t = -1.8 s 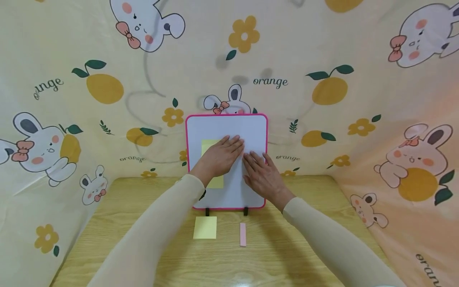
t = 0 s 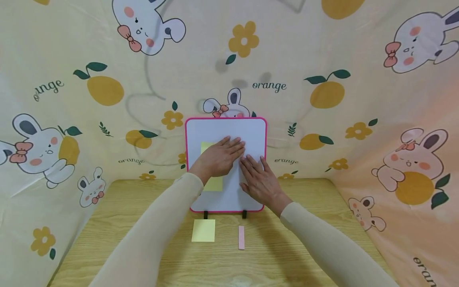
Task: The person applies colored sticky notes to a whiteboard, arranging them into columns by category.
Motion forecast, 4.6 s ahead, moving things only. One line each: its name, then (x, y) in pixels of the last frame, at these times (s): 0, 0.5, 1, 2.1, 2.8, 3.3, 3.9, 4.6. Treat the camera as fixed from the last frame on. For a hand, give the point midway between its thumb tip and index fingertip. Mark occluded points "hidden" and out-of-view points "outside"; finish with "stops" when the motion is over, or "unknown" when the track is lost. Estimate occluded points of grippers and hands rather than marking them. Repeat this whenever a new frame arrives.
left hand: (243, 155) (243, 155) (239, 157) (238, 160) (233, 184) (232, 214) (236, 235) (239, 239)

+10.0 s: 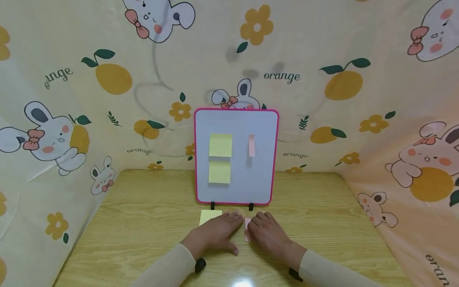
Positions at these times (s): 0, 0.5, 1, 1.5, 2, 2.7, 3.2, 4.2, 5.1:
narrow pink sticky note: (247, 224) (247, 223) (246, 223) (246, 222) (250, 217) (256, 181) (253, 174) stops
left hand: (246, 234) (247, 250) (249, 251) stops
right hand: (254, 230) (255, 229) (255, 229) (255, 225) (258, 214) (262, 184) (258, 177) stops

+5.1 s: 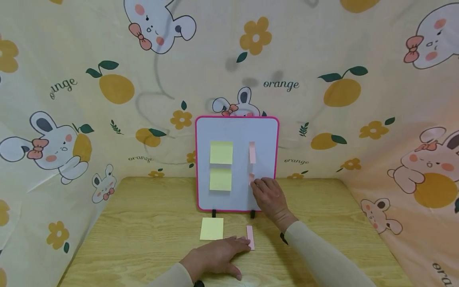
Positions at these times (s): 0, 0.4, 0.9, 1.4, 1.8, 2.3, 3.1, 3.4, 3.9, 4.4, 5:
left hand: (251, 264) (251, 264) (251, 263) (253, 260) (254, 259) (253, 255) (249, 192) (252, 188) (251, 185) stops
right hand: (257, 186) (256, 188) (257, 197) (257, 199) stops

